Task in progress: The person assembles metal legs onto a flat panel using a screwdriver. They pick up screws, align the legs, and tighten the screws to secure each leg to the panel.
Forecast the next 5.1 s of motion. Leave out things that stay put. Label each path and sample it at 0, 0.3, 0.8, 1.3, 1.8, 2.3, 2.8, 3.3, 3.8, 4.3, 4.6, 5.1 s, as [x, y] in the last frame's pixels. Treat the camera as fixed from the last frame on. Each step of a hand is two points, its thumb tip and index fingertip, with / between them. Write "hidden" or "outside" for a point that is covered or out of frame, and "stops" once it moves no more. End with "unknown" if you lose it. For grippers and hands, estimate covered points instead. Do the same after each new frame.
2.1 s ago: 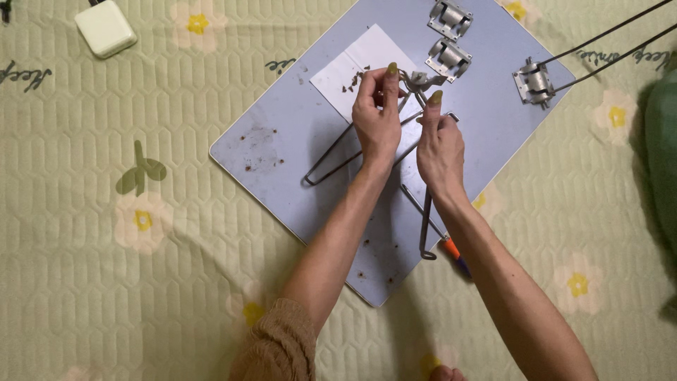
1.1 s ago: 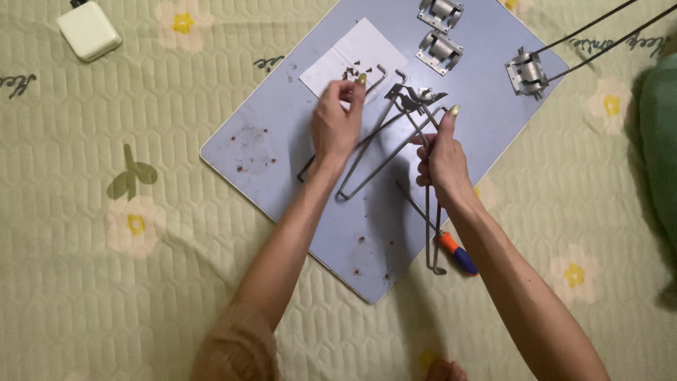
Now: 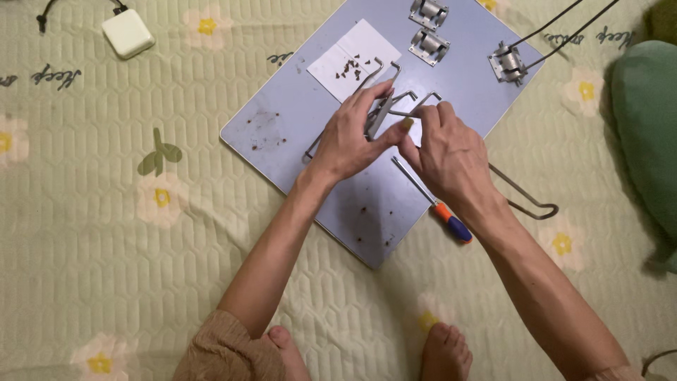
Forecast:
metal hairpin leg: [469, 169] [475, 173] [460, 177] [446, 174] [449, 179] [456, 179] [452, 181] [447, 181] [442, 185] [441, 186] [439, 188] [438, 181]
silver metal hinge bracket: [379, 114] [379, 117] [373, 122] [374, 126] [375, 128] [372, 128] [363, 124] [359, 121] [354, 122] [355, 125] [358, 124] [327, 124]
left hand: [407, 130]/[389, 88] [395, 120]/[392, 101] [338, 94]/[384, 93] [325, 94]/[379, 93] [322, 99]/[383, 97] [363, 103]/[381, 101] [344, 97]/[375, 99] [333, 89]/[375, 95] [321, 84]/[366, 97] [327, 87]/[369, 102] [336, 89]/[370, 104] [294, 93]/[331, 97]
right hand: [402, 139]/[421, 119] [403, 134]/[424, 132] [397, 137]/[419, 135] [396, 140]/[415, 138] [400, 143]/[421, 151] [390, 142]/[416, 149] [387, 142]/[414, 150] [379, 143]/[408, 151] [380, 143]/[405, 155] [383, 148]/[406, 159] [386, 149]/[406, 161] [415, 146]/[425, 155]

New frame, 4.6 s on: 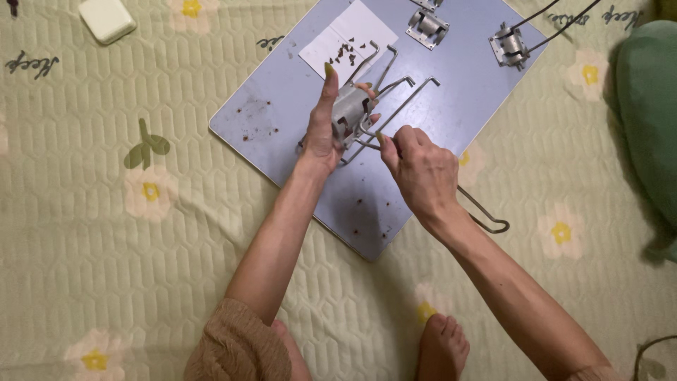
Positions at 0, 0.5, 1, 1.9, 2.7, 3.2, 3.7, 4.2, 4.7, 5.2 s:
metal hairpin leg: [436, 180] [433, 168] [413, 153] [380, 126] [373, 125] stops
silver metal hinge bracket: [350, 112] [318, 110] [314, 102] [351, 95] [363, 103] [368, 130] [369, 129] [300, 82] [289, 83] [289, 83]
left hand: [324, 75]/[363, 90] [281, 79]/[322, 81] [260, 74]/[316, 71] [308, 61]/[354, 72] [323, 78]/[353, 70] [365, 160]/[351, 100] [364, 158]/[354, 102] [318, 101]/[280, 81] [326, 90]/[322, 100] [313, 160]/[303, 153]
right hand: [380, 139]/[402, 151] [411, 135]/[422, 143] [440, 83]/[415, 104] [412, 86]/[397, 91] [406, 93]/[399, 102] [393, 115]/[389, 123] [395, 108]/[393, 117] [441, 126]/[432, 133] [467, 128]/[456, 142] [430, 205]/[445, 199]

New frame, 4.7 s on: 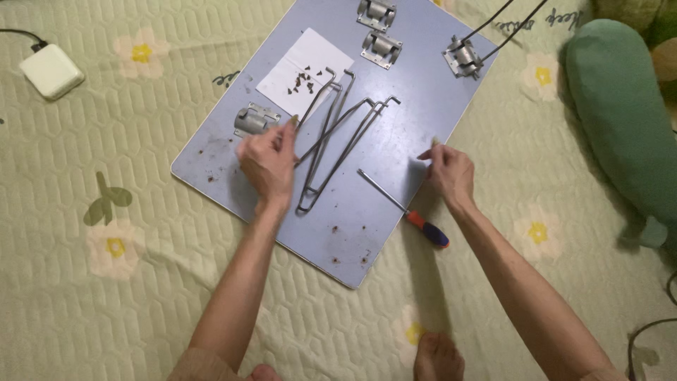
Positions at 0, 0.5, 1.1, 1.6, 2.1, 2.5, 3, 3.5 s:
orange and blue screwdriver: [407, 213] [406, 220] [347, 163] [353, 159] stops
blue-grey flat panel: [336, 111] [336, 111] [336, 111] [336, 111] [334, 123] [348, 113] [340, 117] [325, 120]
left hand: [290, 123]/[288, 133] [284, 195]/[273, 188] [307, 198]/[294, 189] [280, 214]/[253, 211] [238, 234]/[246, 229] [236, 217]/[253, 212] [219, 216]/[236, 212] [192, 187]/[201, 190]
right hand: [432, 146]/[424, 159] [407, 225]/[420, 217] [342, 164]/[361, 171] [388, 141]/[395, 154] [535, 61]/[528, 63] [522, 25]/[508, 35] [516, 26]/[500, 50] [514, 34]/[485, 59]

